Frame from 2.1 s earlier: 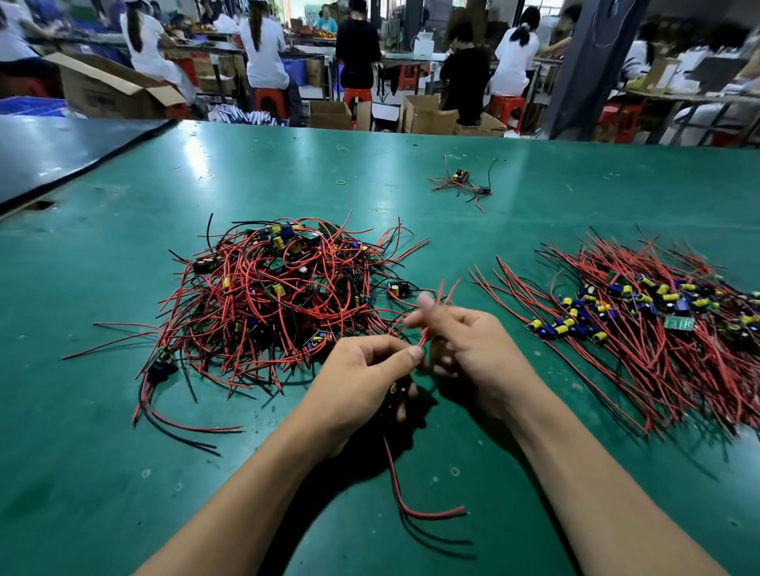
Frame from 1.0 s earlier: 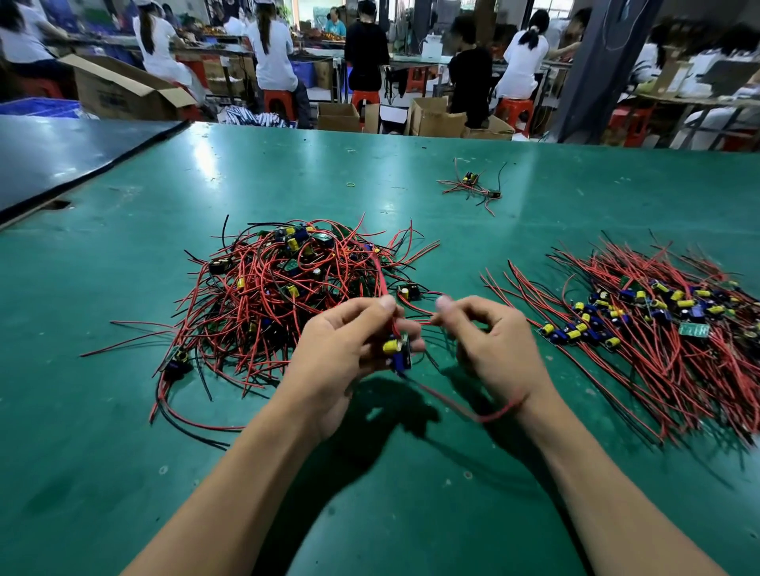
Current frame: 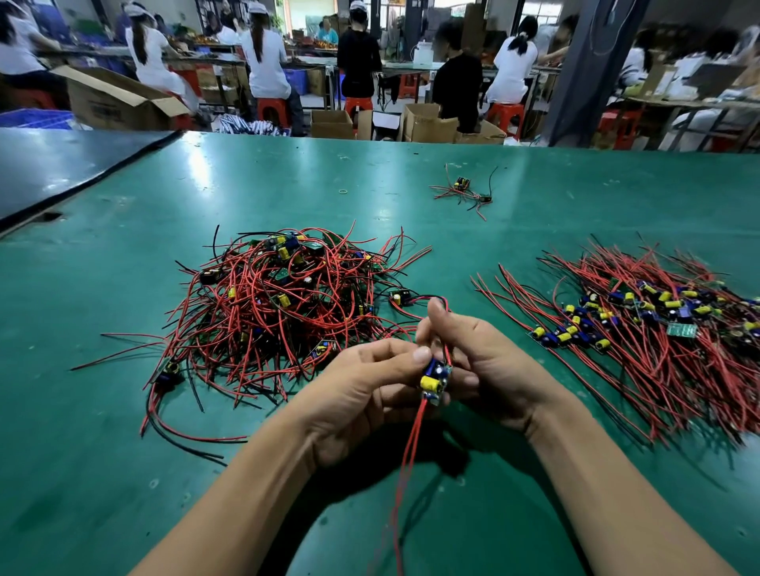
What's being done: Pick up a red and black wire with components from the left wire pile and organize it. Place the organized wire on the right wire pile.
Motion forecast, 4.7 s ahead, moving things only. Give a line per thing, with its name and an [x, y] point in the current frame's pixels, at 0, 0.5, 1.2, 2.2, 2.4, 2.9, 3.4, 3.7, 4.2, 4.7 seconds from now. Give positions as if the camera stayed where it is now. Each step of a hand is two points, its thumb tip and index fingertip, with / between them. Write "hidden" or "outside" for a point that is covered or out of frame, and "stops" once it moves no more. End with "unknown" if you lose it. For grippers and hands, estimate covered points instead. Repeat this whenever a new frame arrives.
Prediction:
red and black wire with small circuit board: [435, 379] [440, 363] [408, 398] [399, 408] [400, 406] [382, 392] [384, 398] [389, 405] [395, 377] [407, 368]
left hand: [433, 354]/[429, 360] [427, 364]/[418, 355] [422, 373]/[431, 384] [430, 367]/[438, 388] [432, 368]/[442, 390] [419, 359]/[431, 382] [428, 364]/[435, 388] [431, 368]/[438, 394] [358, 300]/[403, 326] [336, 288]/[389, 300]
right hand: [424, 307]/[415, 341] [418, 323]/[408, 335] [406, 338]/[400, 350] [430, 312]/[421, 334] [443, 297]/[433, 328] [419, 335]/[403, 337] [443, 296]/[440, 310] [463, 284]/[445, 319] [466, 279]/[442, 307] [381, 351]/[406, 332]

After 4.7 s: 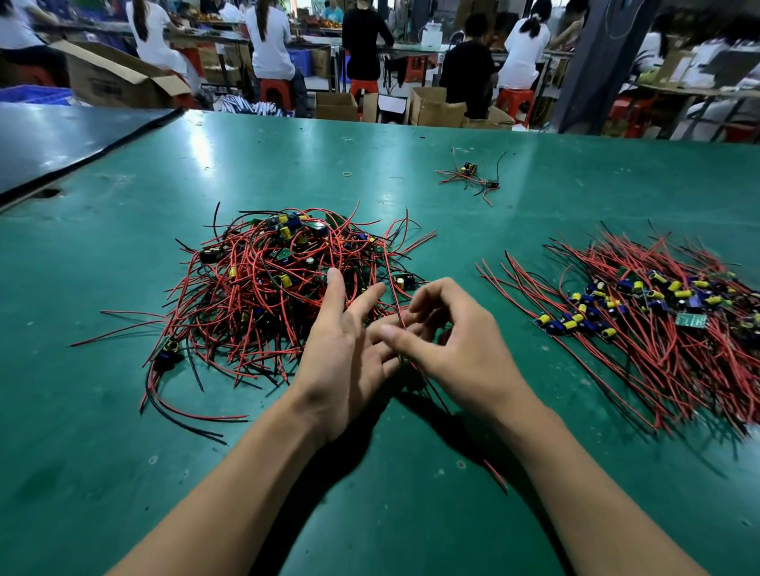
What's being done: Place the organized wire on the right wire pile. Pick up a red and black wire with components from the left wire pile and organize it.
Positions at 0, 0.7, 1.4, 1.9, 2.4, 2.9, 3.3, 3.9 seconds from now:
red and black wire with small circuit board: [410, 350] hidden hidden [525, 313] stops
red and black wire with small circuit board: hidden hidden [393, 337] [423, 318] [410, 325] [425, 331] [433, 335] [411, 372]
left hand: [339, 268]/[392, 282] [387, 317]/[397, 327] [403, 338]/[402, 324] [407, 325]/[410, 317] [409, 311]/[412, 315] [426, 357]/[416, 333] [432, 375]/[438, 335] [425, 352]/[431, 355]
right hand: [384, 333]/[409, 315] [476, 308]/[474, 297] [480, 283]/[472, 294] [424, 290]/[422, 310] [412, 305]/[411, 321] [422, 283]/[433, 311] [441, 278]/[434, 303] [434, 278]/[412, 324]

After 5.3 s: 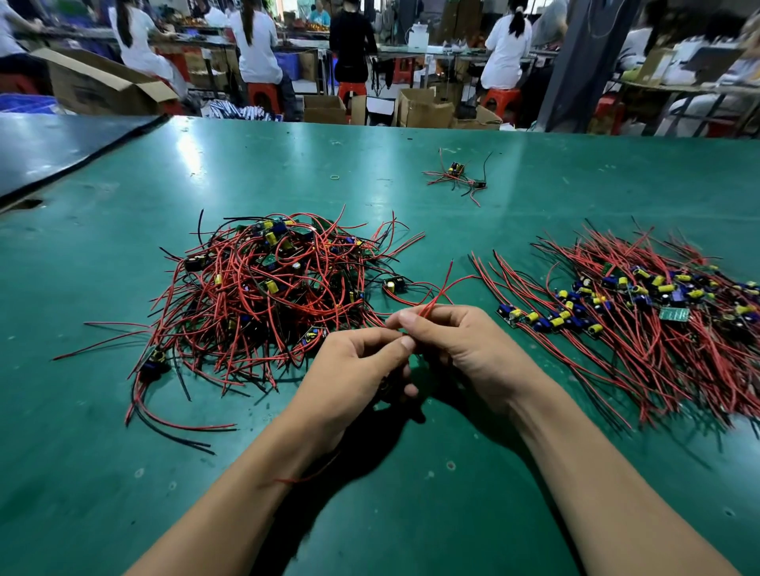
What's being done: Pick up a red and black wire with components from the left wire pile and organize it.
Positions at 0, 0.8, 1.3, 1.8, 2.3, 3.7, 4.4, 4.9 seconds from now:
red and black wire with small circuit board: [389, 382] [385, 387] [380, 382] [376, 392] [375, 380] [410, 368] [396, 386] [387, 398]
left hand: [411, 343]/[418, 357] [410, 346]/[419, 359] [410, 344]/[411, 361] [421, 366]/[420, 383] [408, 340]/[415, 352] [415, 346]/[415, 346] [422, 343]/[424, 361] [422, 346]/[419, 371]
right hand: [396, 318]/[387, 334] [437, 281]/[430, 319] [429, 287]/[420, 312] [449, 282]/[448, 329] [454, 269]/[430, 315] [395, 328]/[411, 340] [401, 297]/[409, 324] [435, 280]/[422, 302]

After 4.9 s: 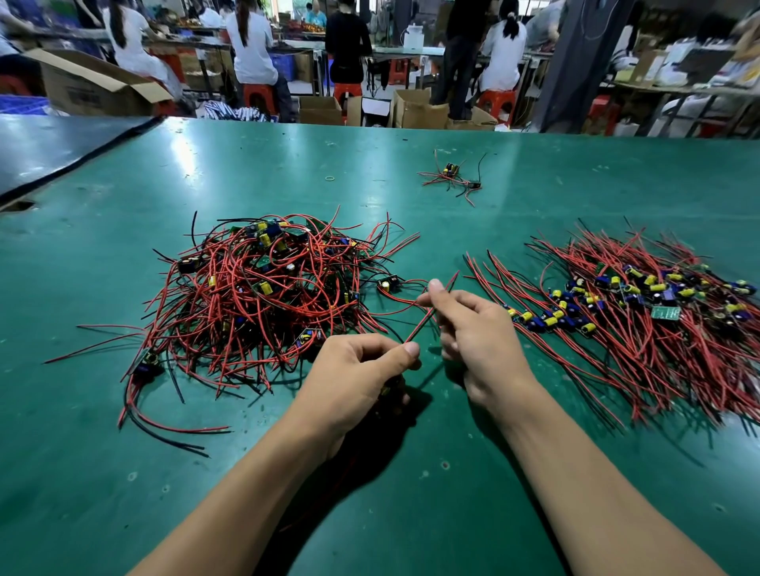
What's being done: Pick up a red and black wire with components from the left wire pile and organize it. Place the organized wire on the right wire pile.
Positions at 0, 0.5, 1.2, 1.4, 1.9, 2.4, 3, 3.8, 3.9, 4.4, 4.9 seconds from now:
red and black wire with small circuit board: [382, 398] [374, 414] [375, 410] [367, 412] [369, 409] [371, 411] [376, 394] [439, 331] [471, 318] [493, 315] [493, 315]
red and black wire with small circuit board: [389, 284] [389, 284] [389, 284] [389, 284] [389, 284] [389, 284] [389, 284] [389, 284] [389, 284] [389, 284] [427, 312]
left hand: [417, 346]/[415, 371] [418, 341]/[429, 355] [411, 336]/[417, 353] [401, 335]/[413, 343] [405, 336]/[414, 353] [414, 343]/[421, 357] [353, 294]/[397, 319] [316, 281]/[375, 300] [325, 285]/[381, 307] [347, 294]/[393, 321] [388, 335]/[391, 317]
right hand: [430, 281]/[417, 303] [414, 286]/[405, 319] [433, 275]/[390, 306] [409, 282]/[377, 320] [409, 292]/[402, 302] [437, 285]/[435, 315] [452, 261]/[422, 300] [422, 307]/[426, 291] [455, 289]/[459, 276] [414, 325]/[425, 296] [484, 255]/[474, 258]

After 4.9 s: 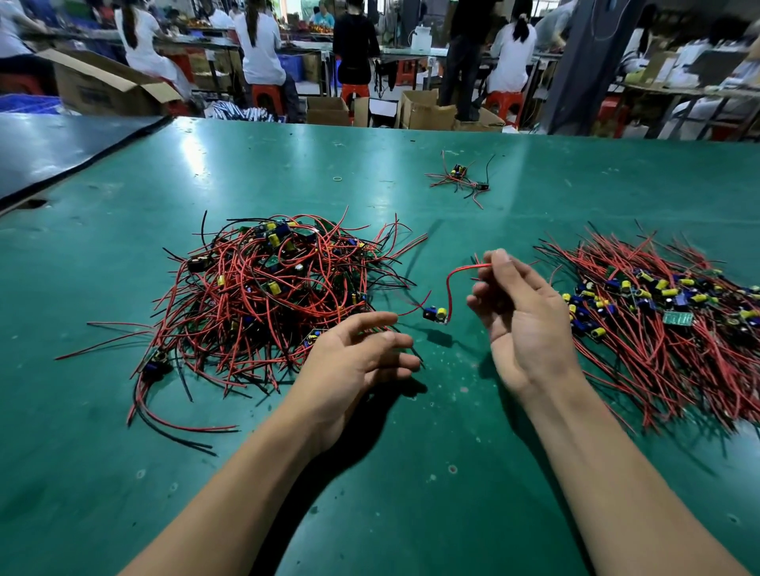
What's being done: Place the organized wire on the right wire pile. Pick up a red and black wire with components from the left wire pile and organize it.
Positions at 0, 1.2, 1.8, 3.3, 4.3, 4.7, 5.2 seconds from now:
red and black wire with small circuit board: [435, 314] [375, 374] [414, 344] [396, 380] [380, 377] [389, 383] [396, 393]
left hand: [395, 337]/[398, 318] [357, 280]/[376, 262] [423, 361]/[425, 352] [405, 337]/[411, 368] [404, 341]/[408, 365] [413, 351]/[415, 376] [419, 359]/[424, 385]
right hand: [492, 257]/[482, 260] [363, 376]/[359, 367] [416, 288]/[423, 315] [396, 311]/[378, 336] [407, 304]/[396, 329] [468, 274]/[456, 306] [473, 278]/[479, 303]

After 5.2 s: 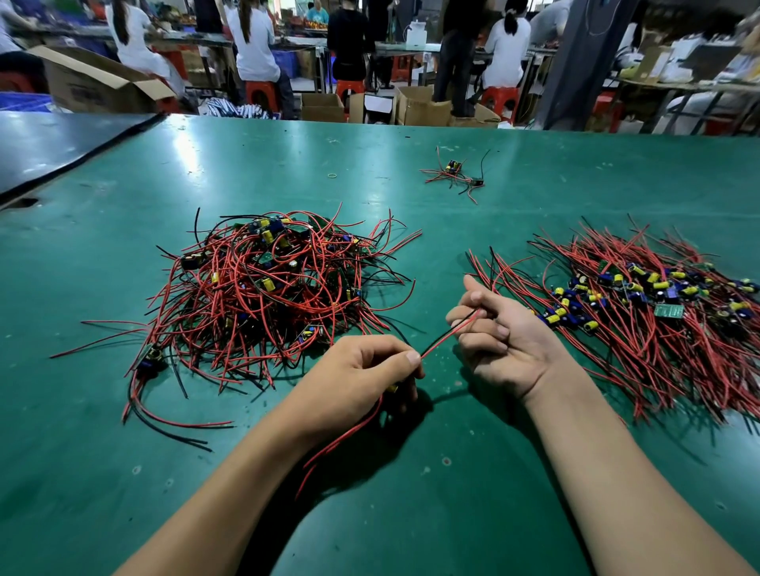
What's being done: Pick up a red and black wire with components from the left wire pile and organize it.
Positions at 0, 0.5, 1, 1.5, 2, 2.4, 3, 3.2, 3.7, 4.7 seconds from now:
red and black wire with small circuit board: [391, 387] [382, 329] [394, 304] [413, 357] [408, 369] [396, 377] [398, 393] [399, 393] [398, 387] [392, 387]
left hand: [414, 354]/[418, 378] [376, 298]/[384, 295] [388, 310]/[393, 291] [411, 338]/[409, 340] [417, 349]/[422, 345] [406, 343]/[409, 354] [411, 358]/[415, 366] [415, 363]/[417, 371] [414, 353]/[414, 359] [415, 346]/[416, 358]
right hand: [467, 273]/[473, 298] [396, 326]/[390, 329] [398, 285]/[402, 322] [390, 320]/[406, 341] [401, 299]/[398, 324] [389, 314]/[379, 327] [391, 314]/[383, 342] [393, 326]/[394, 359] [415, 297]/[420, 351] [447, 276]/[434, 314]

